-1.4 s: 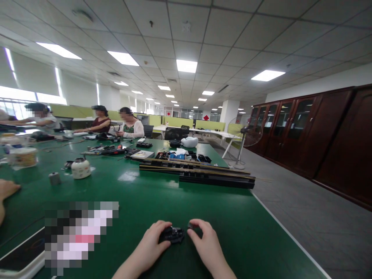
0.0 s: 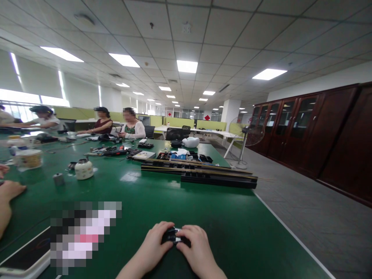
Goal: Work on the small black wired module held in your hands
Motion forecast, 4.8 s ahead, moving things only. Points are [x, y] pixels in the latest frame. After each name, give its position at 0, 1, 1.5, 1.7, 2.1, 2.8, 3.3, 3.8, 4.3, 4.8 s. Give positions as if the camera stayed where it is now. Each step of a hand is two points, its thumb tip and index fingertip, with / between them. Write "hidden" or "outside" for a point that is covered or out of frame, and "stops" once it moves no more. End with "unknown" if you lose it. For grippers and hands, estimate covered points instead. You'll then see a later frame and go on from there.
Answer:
right hand: [179, 246]/[175, 236] [185, 241]/[182, 226] [185, 241]/[181, 227] stops

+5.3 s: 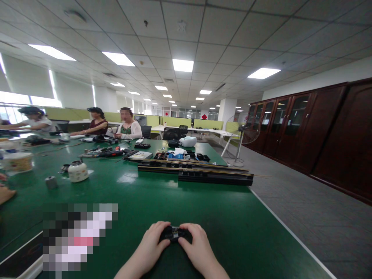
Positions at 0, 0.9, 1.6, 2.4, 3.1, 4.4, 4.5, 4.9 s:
small grey metal component: [175, 233] [175, 233] [175, 233] [176, 235] [176, 234] [196, 214] stops
right hand: [183, 239]/[179, 229] [183, 238]/[179, 230] [183, 239]/[179, 230] [181, 244]/[176, 231] [182, 238]/[177, 231] [199, 217]/[197, 210] stops

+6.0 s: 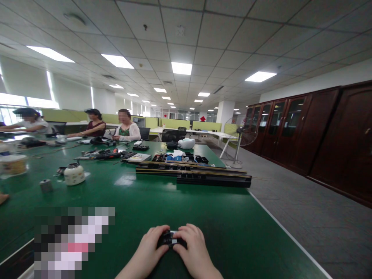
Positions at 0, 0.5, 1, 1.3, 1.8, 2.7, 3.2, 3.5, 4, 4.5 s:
right hand: [177, 246]/[172, 239] [180, 248]/[174, 234] [181, 244]/[177, 230] stops

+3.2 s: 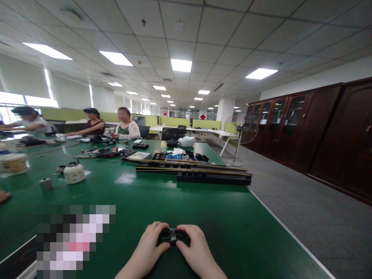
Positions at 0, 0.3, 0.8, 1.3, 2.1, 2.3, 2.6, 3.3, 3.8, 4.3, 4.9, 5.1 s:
small grey metal component: [173, 236] [173, 237] [172, 235] [173, 234] [173, 235] [173, 235] [172, 236] [174, 238] [175, 238] [182, 227] [195, 215] [197, 215]
right hand: [181, 243]/[177, 230] [181, 242]/[176, 230] [180, 243]/[176, 230] [181, 242]/[177, 230] [181, 242]/[177, 230] [182, 242]/[177, 230] [180, 243]/[177, 230] [179, 246]/[174, 235] [177, 246]/[174, 239] [185, 231]/[182, 224] [196, 219]/[195, 211] [198, 218]/[197, 210]

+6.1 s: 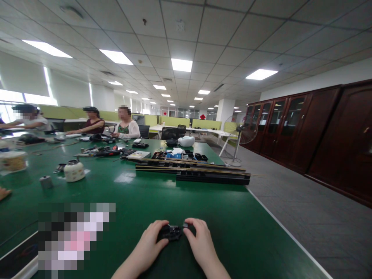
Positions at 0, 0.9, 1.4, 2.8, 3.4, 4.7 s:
black wired module: [170, 232] [170, 233] [170, 233] [172, 225] [173, 224] [169, 227]
small grey metal component: [185, 225] [173, 236] [174, 235] [174, 227] [175, 225] [170, 228]
left hand: [164, 242]/[170, 224] [164, 242]/[170, 226] [164, 241]/[170, 226] [169, 233]/[167, 214] [171, 230]/[168, 217] [162, 216]/[172, 215]
right hand: [187, 228]/[184, 222] [174, 242]/[170, 234] [177, 240]/[172, 235] [180, 233]/[179, 218] [181, 232]/[178, 218] [177, 237]/[174, 220]

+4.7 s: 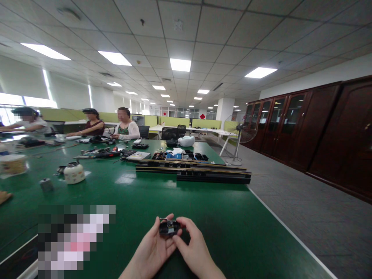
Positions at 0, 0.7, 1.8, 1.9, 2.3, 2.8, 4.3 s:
small grey metal component: [171, 229] [173, 232] [187, 219] [190, 217] [202, 210] [201, 211] [172, 235]
left hand: [163, 217]/[172, 216] [166, 220]/[174, 220] [165, 218]/[171, 220] [165, 217]/[171, 219] [162, 217]/[169, 221] [162, 217]/[170, 221] [167, 219]/[173, 224]
right hand: [178, 238]/[175, 221] [177, 241]/[171, 231] [188, 222]/[187, 214] [191, 220]/[191, 211] [201, 214]/[203, 205] [201, 214]/[201, 207] [175, 241]/[169, 233]

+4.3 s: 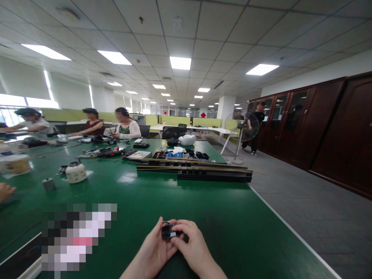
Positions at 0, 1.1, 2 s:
left hand: [167, 218]/[174, 222] [168, 241]/[170, 224] [165, 243]/[170, 228]
right hand: [176, 240]/[170, 231] [181, 238]/[178, 226] [179, 244]/[175, 232]

